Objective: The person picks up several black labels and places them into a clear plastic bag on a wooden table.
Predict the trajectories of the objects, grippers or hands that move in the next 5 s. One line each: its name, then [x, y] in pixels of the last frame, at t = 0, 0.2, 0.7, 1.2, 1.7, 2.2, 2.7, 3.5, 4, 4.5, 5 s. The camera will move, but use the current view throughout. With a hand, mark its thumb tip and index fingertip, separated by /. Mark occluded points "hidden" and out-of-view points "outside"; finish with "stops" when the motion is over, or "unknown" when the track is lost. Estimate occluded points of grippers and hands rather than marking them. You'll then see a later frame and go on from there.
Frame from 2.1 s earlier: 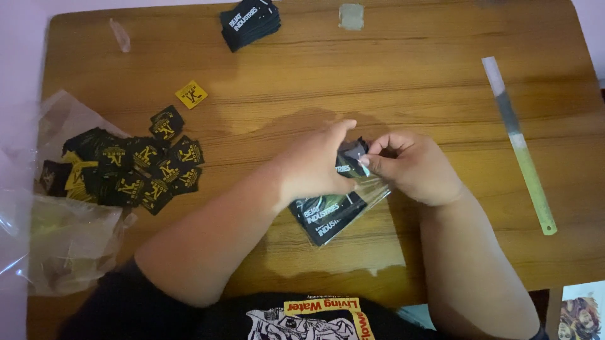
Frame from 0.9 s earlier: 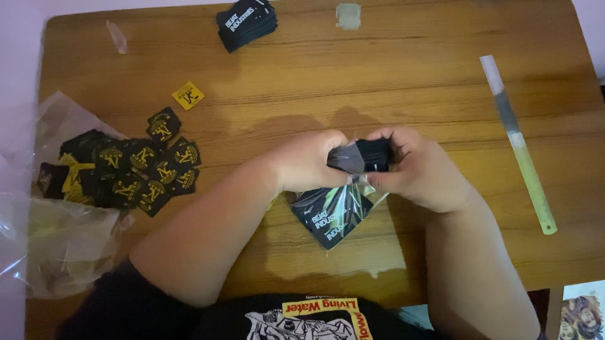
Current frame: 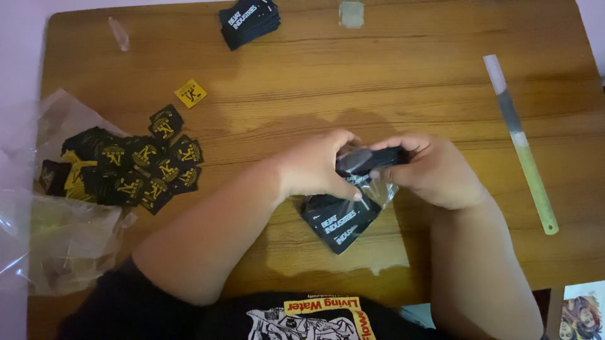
clear plastic bag with black labels: [345, 203] [345, 204] [344, 204] [347, 205] [353, 203] [361, 202] [354, 196] [349, 191] [346, 189] [343, 184] [336, 188]
left hand: [361, 204]/[357, 143] [358, 188]/[359, 137] [353, 206]/[361, 150] [363, 187]/[360, 122] [365, 188]/[358, 145] [356, 237]/[328, 172] [338, 203]/[343, 177] [361, 153]/[349, 131] [363, 180]/[362, 131] [364, 175]/[348, 127] [350, 154]/[351, 151]
right hand: [371, 177]/[369, 150] [369, 179]/[364, 152] [378, 171]/[378, 151] [358, 176]/[363, 145] [375, 171]/[376, 152] [383, 168]/[382, 149] [385, 175]/[388, 150] [380, 166]/[379, 143] [371, 159]/[376, 137] [376, 153]/[381, 134] [367, 160]/[362, 143]

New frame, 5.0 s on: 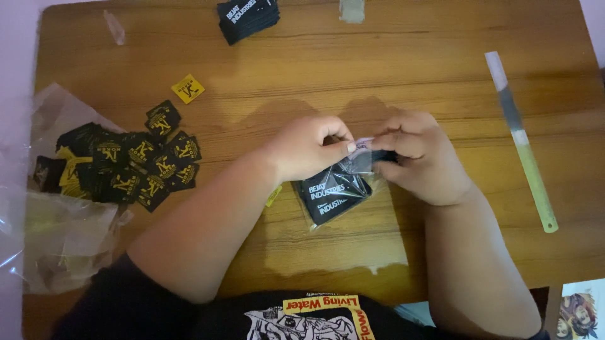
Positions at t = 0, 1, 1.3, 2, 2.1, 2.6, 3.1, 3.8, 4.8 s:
clear plastic bag with black labels: [337, 185] [337, 196] [337, 196] [338, 188] [338, 187] [344, 180] [350, 179] [348, 192] [342, 190]
stack of black labels: [365, 159] [369, 170] [361, 162] [362, 153] [363, 153] [364, 144] [368, 144] [374, 166] [366, 164]
left hand: [350, 151]/[351, 148] [360, 191]/[359, 164] [361, 181]/[358, 153] [356, 164]/[354, 145] [356, 162]/[354, 145] [359, 156]/[353, 136] [365, 165]/[357, 137] [365, 190]/[366, 160] [356, 191]/[358, 153]
right hand: [368, 157]/[363, 140] [365, 191]/[366, 167] [376, 177]/[377, 160] [376, 165]/[375, 155] [375, 158]/[376, 154] [374, 172]/[376, 153] [379, 150]/[377, 125] [385, 192]/[382, 151] [378, 179]/[383, 157]

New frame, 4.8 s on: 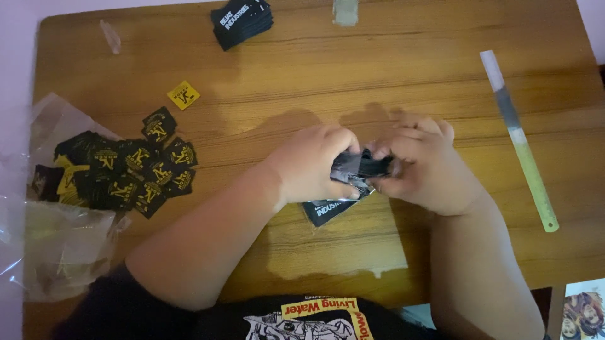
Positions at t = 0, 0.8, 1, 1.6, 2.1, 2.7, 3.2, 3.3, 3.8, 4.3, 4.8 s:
clear plastic bag with black labels: [338, 193] [340, 188] [339, 191] [338, 195] [332, 206] [341, 208] [345, 205] [348, 197] [355, 201] stops
stack of black labels: [361, 166] [368, 155] [369, 156] [365, 168] [355, 179] [358, 177] [359, 174] [361, 167] [368, 173] [365, 178] [359, 176]
left hand: [351, 193]/[353, 156] [338, 211]/[343, 134] [338, 200]/[346, 130] [353, 177]/[355, 155] [362, 219]/[335, 179] [359, 216]/[352, 170] [369, 219]/[357, 146] [363, 205]/[355, 138] [358, 221]/[368, 140] [348, 213]/[361, 137] [351, 234]/[359, 135]
right hand: [374, 181]/[379, 159] [375, 170]/[384, 139] [372, 174]/[380, 148] [365, 181]/[366, 164] [357, 197]/[356, 170] [357, 181]/[359, 164] [355, 177]/[360, 166] [361, 164]/[367, 158] [373, 167]/[373, 162] [372, 166]/[370, 166] [360, 171]/[358, 161]

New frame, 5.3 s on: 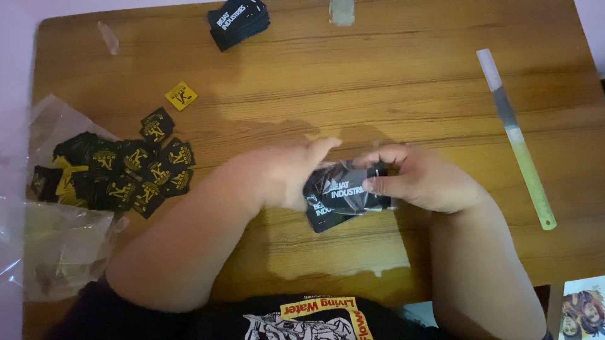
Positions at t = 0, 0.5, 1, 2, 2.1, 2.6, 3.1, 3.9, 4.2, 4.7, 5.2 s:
clear plastic bag with black labels: [342, 196] [333, 198] [332, 199] [340, 179] [340, 178] [342, 172] [337, 175] [340, 145] [342, 137] [336, 152] [322, 161]
stack of black labels: [348, 187] [343, 192] [339, 188] [340, 180] [338, 182] [337, 178] [334, 179] [338, 151] [340, 143] [336, 160] [319, 169]
left hand: [306, 212]/[335, 143] [335, 172]/[335, 168] [348, 178]/[342, 143] [333, 202]/[344, 151] [325, 213]/[342, 144] [329, 210]/[353, 128] [317, 197]/[350, 134] [342, 167]/[322, 133] [345, 175]/[330, 119] [340, 176]/[334, 110] [328, 168]/[295, 123]
right hand: [360, 189]/[355, 175] [356, 192]/[353, 169] [352, 190]/[344, 171] [350, 175]/[349, 166] [362, 172]/[366, 154] [351, 183]/[344, 169] [344, 184]/[343, 170] [362, 174]/[353, 156] [363, 163]/[357, 140] [353, 182]/[349, 173] [358, 177]/[357, 170]

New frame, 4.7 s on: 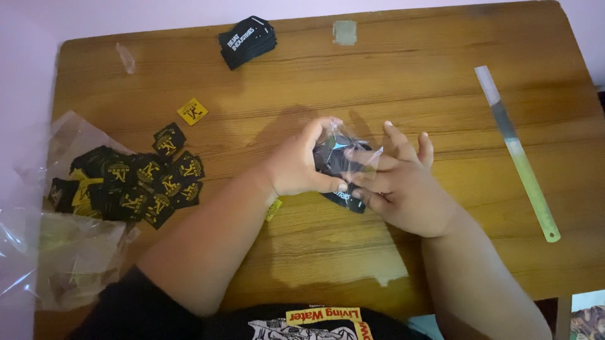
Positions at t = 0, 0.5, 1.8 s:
clear plastic bag with black labels: [340, 164] [327, 173] [334, 179]
stack of black labels: [340, 172] [324, 180] [325, 183]
stack of black labels: [248, 42] [248, 42] [263, 44]
left hand: [345, 188]/[338, 124] [333, 180]/[301, 137] [262, 71]/[243, 51]
right hand: [357, 194]/[353, 185] [362, 188]/[361, 182] [383, 134]/[385, 137]

